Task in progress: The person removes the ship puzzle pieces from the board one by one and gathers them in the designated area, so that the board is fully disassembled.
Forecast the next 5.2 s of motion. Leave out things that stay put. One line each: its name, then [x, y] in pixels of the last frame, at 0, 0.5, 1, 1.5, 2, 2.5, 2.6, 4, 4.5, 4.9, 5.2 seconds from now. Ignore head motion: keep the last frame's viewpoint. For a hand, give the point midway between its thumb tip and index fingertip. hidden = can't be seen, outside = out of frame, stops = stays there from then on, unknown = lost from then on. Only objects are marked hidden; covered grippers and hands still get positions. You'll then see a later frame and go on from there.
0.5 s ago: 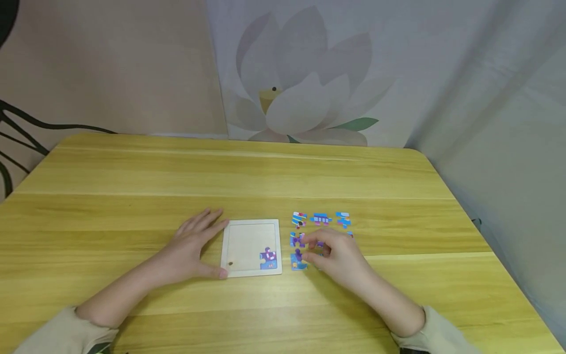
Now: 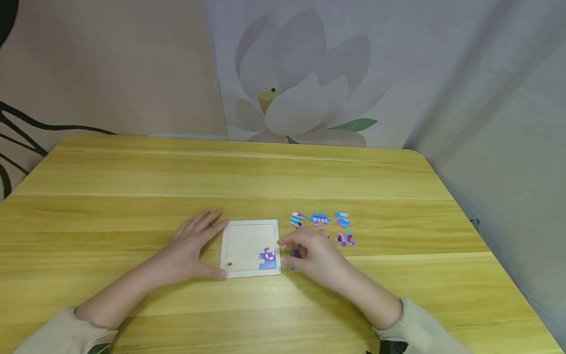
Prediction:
blue and purple corner puzzle piece: [268, 260] [268, 260] [267, 259] [267, 259] [268, 258] [267, 259] [270, 258] [325, 258] [341, 258] [352, 259] [351, 260]
right hand: [276, 254] [264, 255] [263, 258] [263, 258] [263, 257] [262, 255] [264, 255] [318, 255] [336, 253] [345, 253] [344, 254]

